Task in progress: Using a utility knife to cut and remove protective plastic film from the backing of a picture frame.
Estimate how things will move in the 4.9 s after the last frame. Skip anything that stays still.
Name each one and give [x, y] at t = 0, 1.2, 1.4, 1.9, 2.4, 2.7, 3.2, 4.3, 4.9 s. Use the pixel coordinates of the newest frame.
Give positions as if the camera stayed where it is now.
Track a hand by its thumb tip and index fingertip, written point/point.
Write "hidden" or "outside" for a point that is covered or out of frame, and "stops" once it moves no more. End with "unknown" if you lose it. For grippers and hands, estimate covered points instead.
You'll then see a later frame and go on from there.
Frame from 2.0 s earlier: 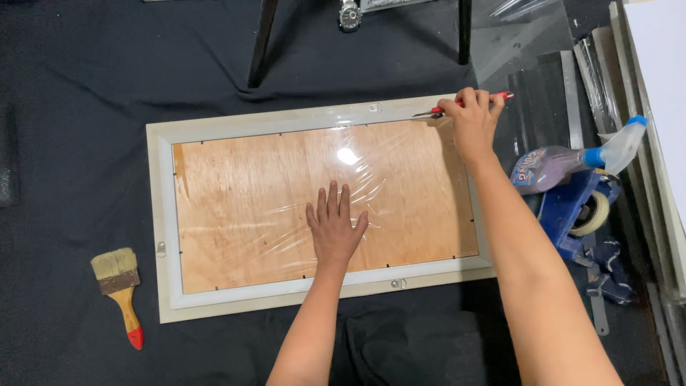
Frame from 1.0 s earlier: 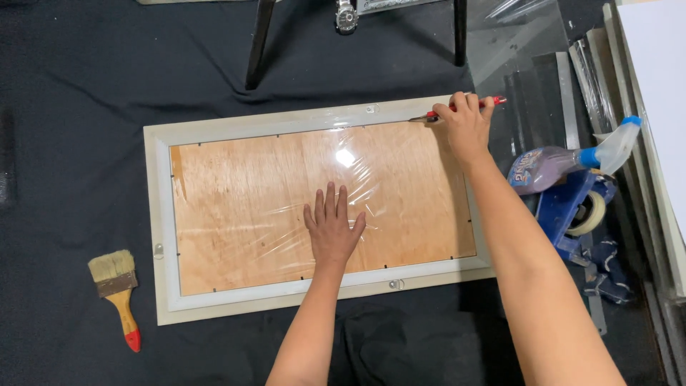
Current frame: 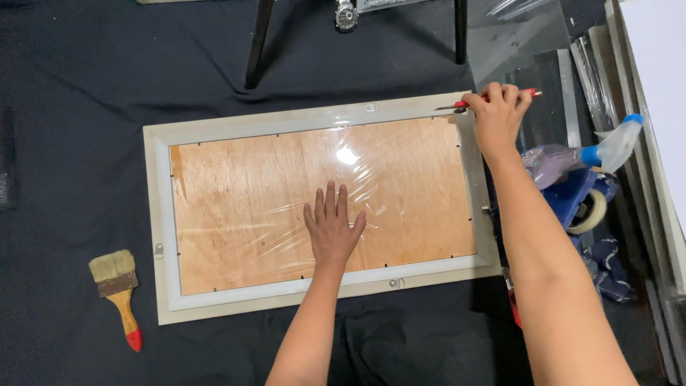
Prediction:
red utility knife: [488, 101] [497, 100] [493, 103] [503, 101] [478, 199] [470, 203] [472, 199] [470, 189] [462, 190]
right hand: [470, 99]/[465, 101] [476, 102]/[472, 103] [477, 102]/[470, 104] [482, 97]/[481, 104] [486, 190]/[486, 182] [479, 195]/[477, 187] [481, 189]/[477, 182] [480, 180]/[476, 173] [470, 180]/[465, 174]

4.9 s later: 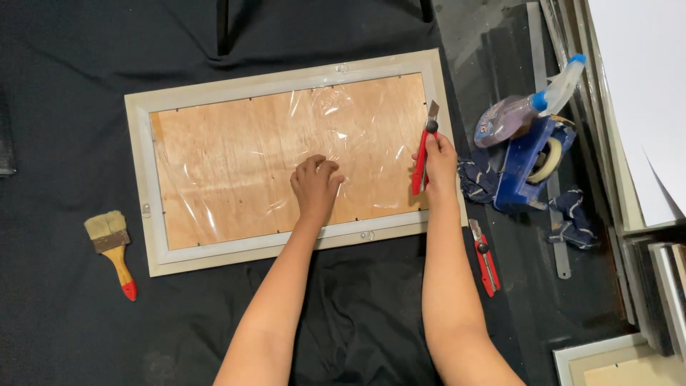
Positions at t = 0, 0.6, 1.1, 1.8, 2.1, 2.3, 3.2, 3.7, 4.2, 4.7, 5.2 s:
red utility knife: [424, 149] [421, 156] [385, 181] [348, 214] [351, 214] [350, 214] [354, 246] [351, 231] [349, 228] [332, 229] [324, 199]
clear plastic film: [295, 162] [297, 164] [217, 169] [105, 185] [80, 189] [76, 194] stops
left hand: [347, 180]/[336, 169] [340, 188]/[334, 184] [176, 186]/[173, 182] [85, 221]/[34, 212] [64, 226]/outside [151, 216]/[115, 195] [311, 247]/[297, 224] [272, 248]/[260, 229] [283, 246]/[272, 229] [282, 238]/[272, 223] [300, 241]/[285, 212]
right hand: [431, 138]/[428, 134] [426, 145]/[423, 142] [381, 167]/[383, 165] [346, 201]/[348, 196] [349, 201]/[350, 195] [348, 200]/[350, 194] [348, 226]/[345, 235] [348, 221]/[351, 215] [341, 221]/[346, 212] [324, 229]/[338, 226] [310, 206]/[318, 199]

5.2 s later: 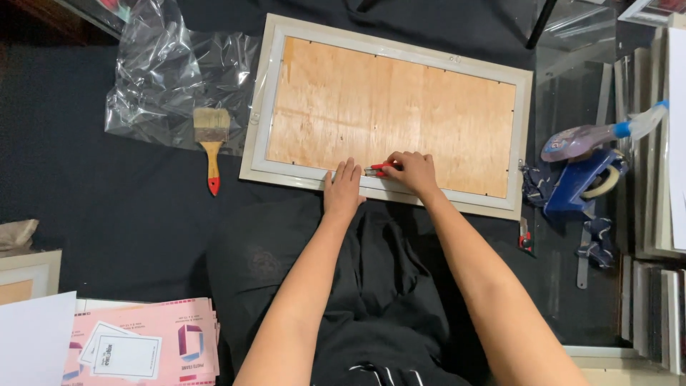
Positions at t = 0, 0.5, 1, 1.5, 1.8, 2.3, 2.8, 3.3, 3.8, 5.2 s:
red utility knife: [397, 166] [394, 159] [397, 161] [400, 169] [396, 175] [395, 179] [353, 164] [331, 152] [327, 143] [386, 160]
left hand: [362, 198]/[359, 168] [362, 196]/[360, 167] [362, 198]/[362, 167] [360, 199]/[363, 169] [356, 198]/[363, 169] [358, 196]/[366, 171] [314, 174]/[308, 150] [292, 175]/[290, 154] [285, 172]/[291, 152] [283, 175]/[290, 152]
right hand: [383, 169]/[390, 166] [382, 167]/[385, 160] [383, 171]/[386, 158] [388, 180]/[387, 165] [382, 178]/[383, 175] [388, 181]/[384, 177] [345, 167]/[351, 163] [319, 156]/[327, 151] [315, 154]/[318, 142] [381, 168]/[381, 153]

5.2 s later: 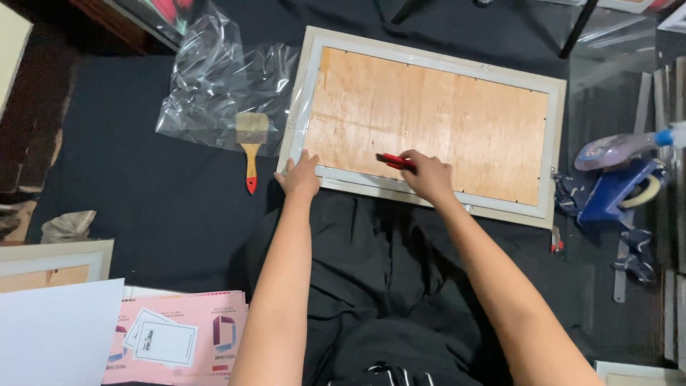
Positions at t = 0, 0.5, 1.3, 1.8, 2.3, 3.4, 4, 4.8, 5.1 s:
red utility knife: [409, 166] [486, 196] [471, 176] [478, 185] [482, 195] [522, 192] [533, 198] [535, 207] [539, 190]
left hand: [309, 179]/[316, 157] [422, 206]/[429, 183] [423, 213]/[436, 186] [421, 214]/[435, 187] [419, 214]/[434, 187] [424, 207]/[435, 181] [423, 207]/[434, 181] [419, 208]/[430, 184] [420, 207]/[430, 186]
right hand: [404, 174]/[404, 160] [470, 192]/[474, 188] [457, 183]/[455, 178] [462, 187]/[457, 187] [469, 192]/[465, 188] [503, 196]/[499, 193] [512, 199]/[507, 199] [517, 202]/[514, 201] [544, 183]/[537, 177]

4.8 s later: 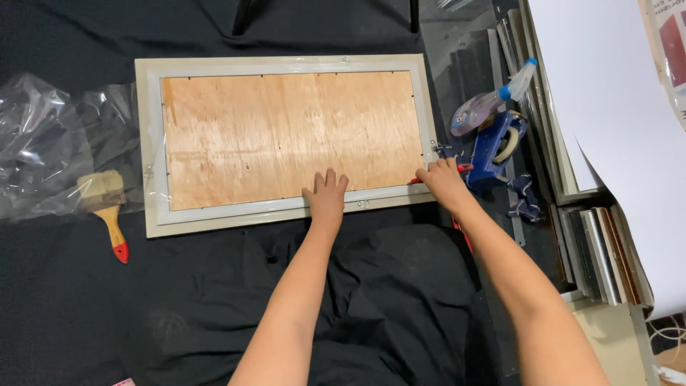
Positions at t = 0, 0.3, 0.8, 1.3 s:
red utility knife: [441, 175] [438, 158] [427, 186] [415, 183]
right hand: [424, 174]/[422, 174] [440, 150]/[434, 146] [418, 182]/[431, 168] [408, 178]/[424, 166]

